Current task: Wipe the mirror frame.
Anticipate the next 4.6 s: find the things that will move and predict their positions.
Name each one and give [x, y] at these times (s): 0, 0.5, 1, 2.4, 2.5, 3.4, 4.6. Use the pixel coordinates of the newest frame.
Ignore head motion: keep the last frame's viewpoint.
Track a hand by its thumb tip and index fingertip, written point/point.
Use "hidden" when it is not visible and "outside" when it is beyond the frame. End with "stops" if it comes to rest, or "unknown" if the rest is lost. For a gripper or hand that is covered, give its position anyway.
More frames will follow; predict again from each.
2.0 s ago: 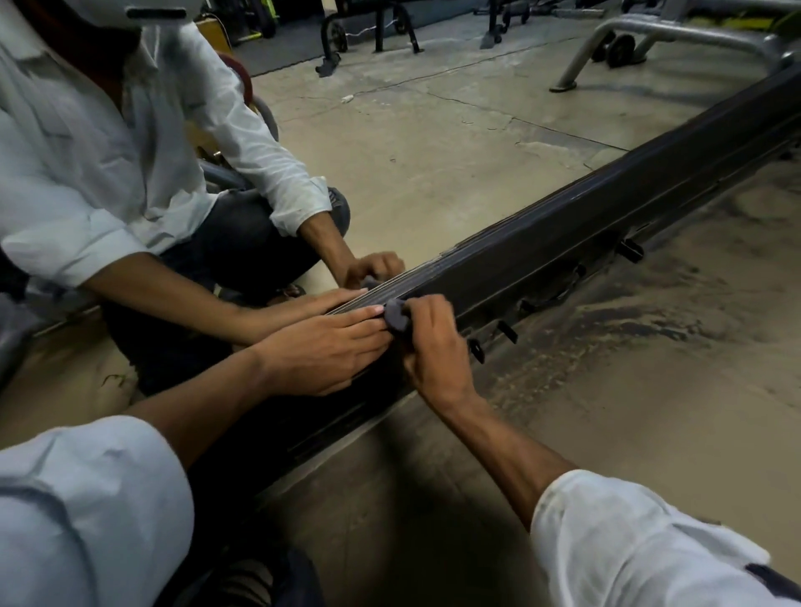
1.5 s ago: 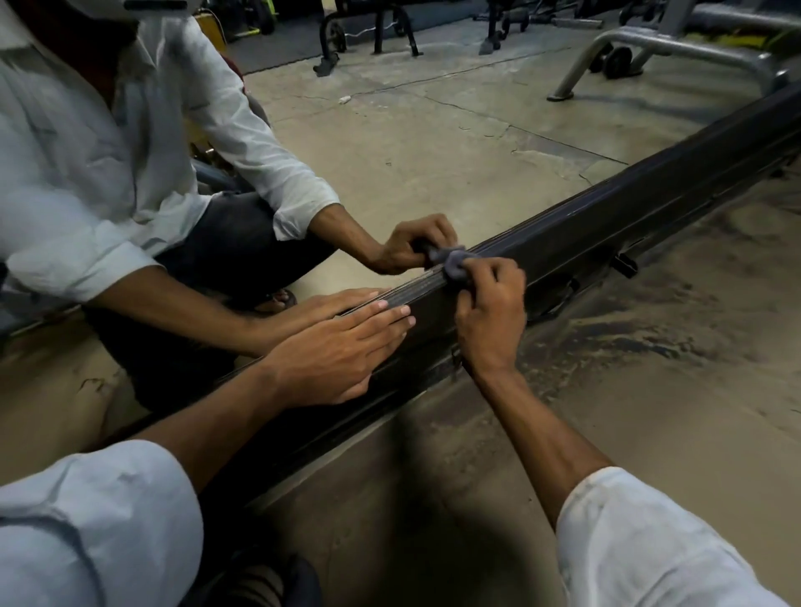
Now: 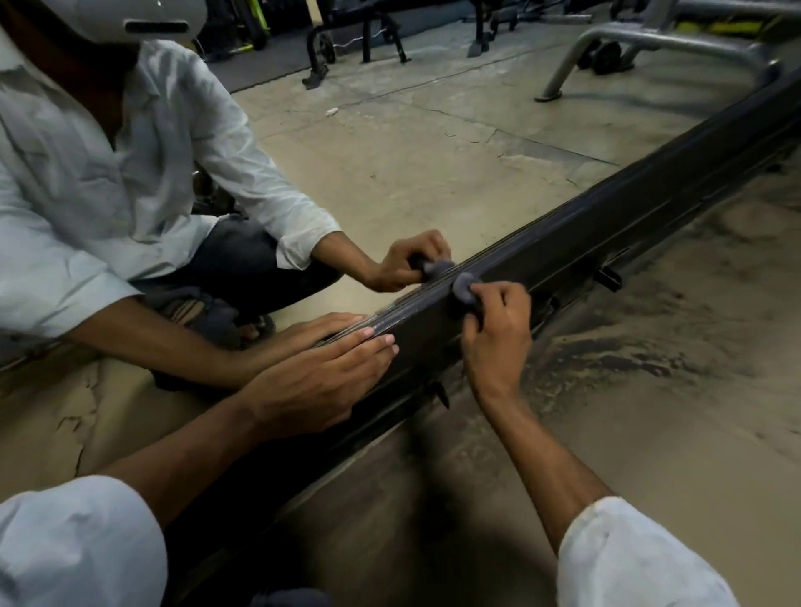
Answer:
grey-blue cleaning cloth: [466, 290] [461, 277] [449, 287] [473, 266] [520, 242] [507, 312] [518, 353]
left hand: [356, 388]/[389, 342] [405, 374]/[420, 327] [410, 376]/[421, 329] [420, 358]/[439, 316] [422, 358]/[440, 316] [475, 308]/[481, 290] [487, 343]/[503, 333]
right hand: [469, 317]/[467, 296] [467, 298]/[463, 277] [459, 310]/[451, 285] [484, 283]/[481, 270] [529, 259]/[528, 245] [499, 281]/[487, 296] [518, 296]/[517, 269]

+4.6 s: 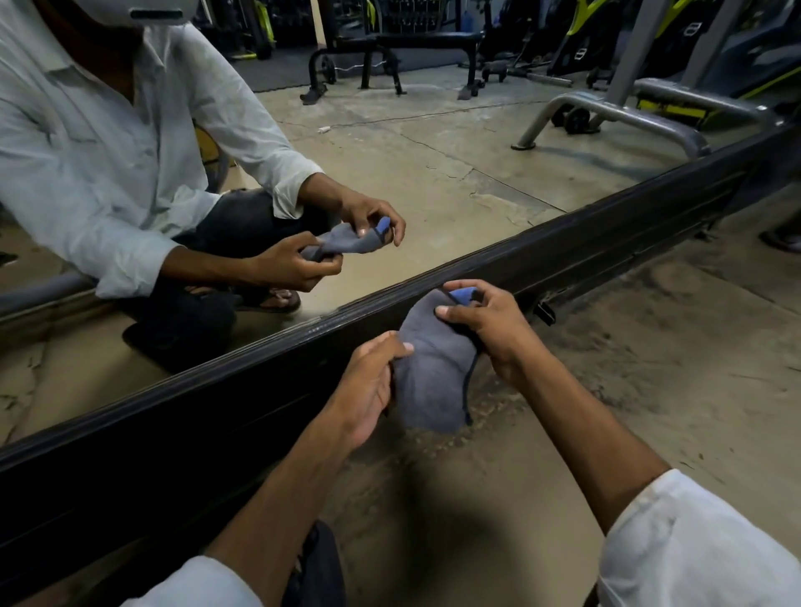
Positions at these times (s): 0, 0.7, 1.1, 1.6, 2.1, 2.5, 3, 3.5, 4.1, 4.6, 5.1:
grey-blue cleaning cloth: [434, 360] [427, 345] [424, 351] [429, 332] [451, 323] [457, 285] [459, 273] [427, 303] [464, 271] [472, 269] [479, 268]
left hand: [409, 349]/[423, 342] [398, 348]/[412, 339] [398, 336]/[406, 329] [432, 366]/[399, 308] [427, 344]/[413, 301] [380, 349]/[410, 315] [369, 349]/[401, 309] [371, 347]/[404, 310] [410, 329]/[439, 294] stops
right hand: [439, 312]/[443, 290] [450, 330]/[429, 315] [436, 315]/[443, 331] [424, 329]/[435, 309] [448, 327]/[451, 304] [450, 306]/[469, 276] [454, 304]/[462, 270] [418, 302]/[432, 297] [459, 291]/[469, 265] [471, 285]/[476, 260] [469, 281]/[487, 260]

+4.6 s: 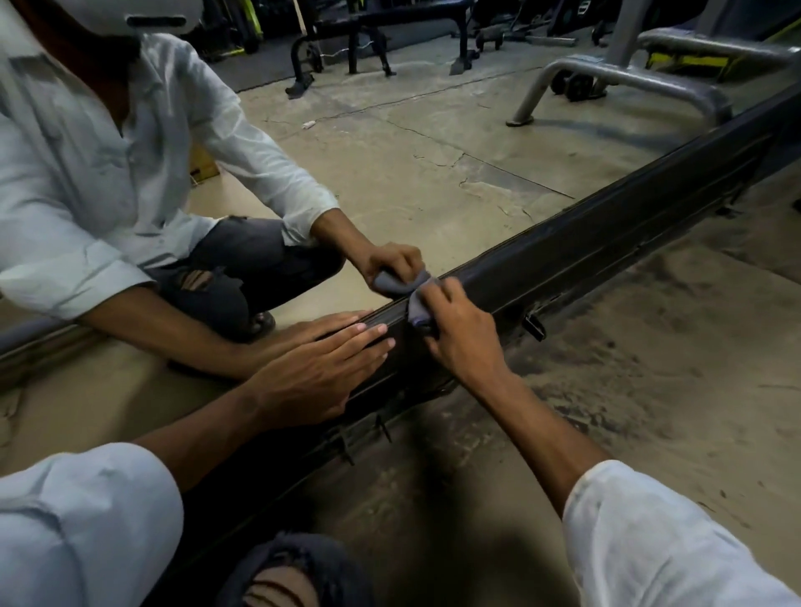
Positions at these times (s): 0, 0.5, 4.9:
grey-blue cleaning cloth: [421, 308] [430, 305] [536, 239]
left hand: [347, 384]/[385, 340] [353, 385]/[384, 339] [492, 304]/[519, 262]
right hand: [421, 327]/[424, 296] [419, 320]/[438, 296] [535, 250]/[545, 225]

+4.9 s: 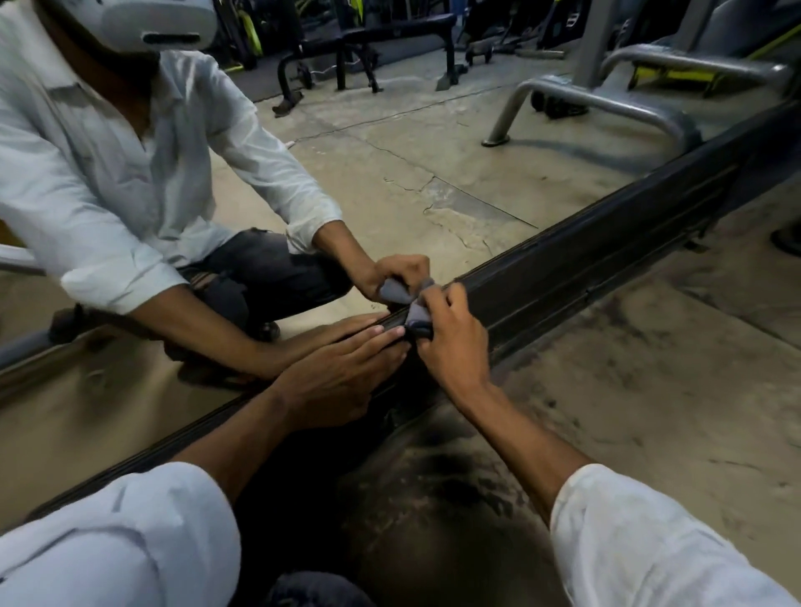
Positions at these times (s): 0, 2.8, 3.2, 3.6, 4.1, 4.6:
grey-blue cleaning cloth: [419, 315] hidden [521, 270] [520, 278] [518, 288] [531, 267]

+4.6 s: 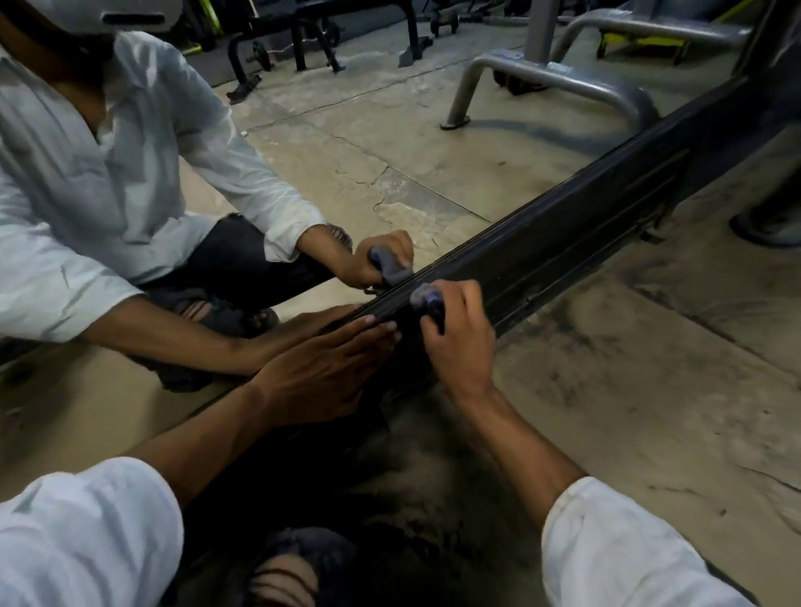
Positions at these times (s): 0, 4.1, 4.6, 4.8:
grey-blue cleaning cloth: [428, 302] [474, 267] [504, 238] [496, 245]
left hand: [363, 379]/[388, 330] [438, 326]/[456, 286] [464, 303]/[484, 264] [464, 305]/[476, 273]
right hand: [424, 317]/[432, 290] [465, 276]/[480, 260] [493, 252]/[506, 227] [500, 274]/[497, 236]

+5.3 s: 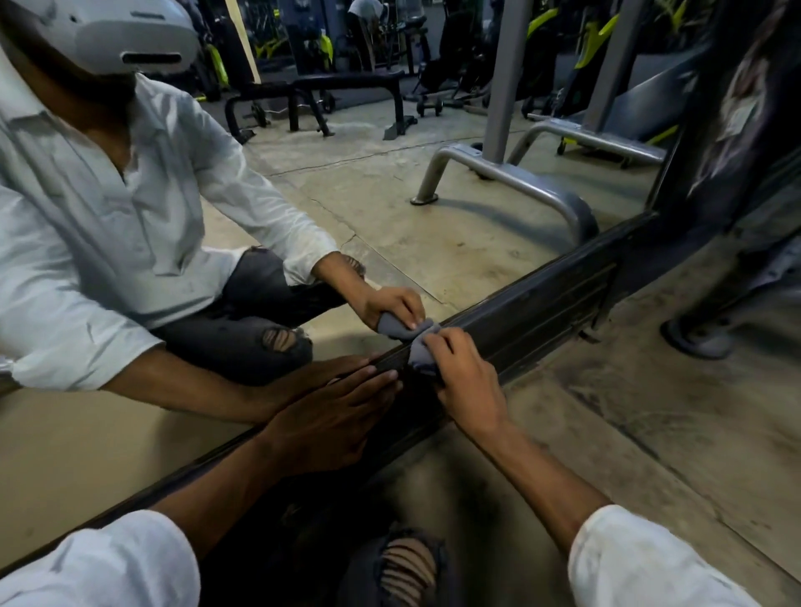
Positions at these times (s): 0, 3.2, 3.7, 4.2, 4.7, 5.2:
grey-blue cleaning cloth: [423, 353] [483, 326] [497, 320] [534, 280] [498, 335] [535, 296]
left hand: [366, 430]/[388, 382] [427, 398]/[444, 351] unknown
right hand: [437, 384]/[427, 342] [473, 328]/[486, 321] [486, 315]/[499, 312] [535, 281]/[536, 275] [493, 344]/[503, 325] [529, 301]/[541, 291]

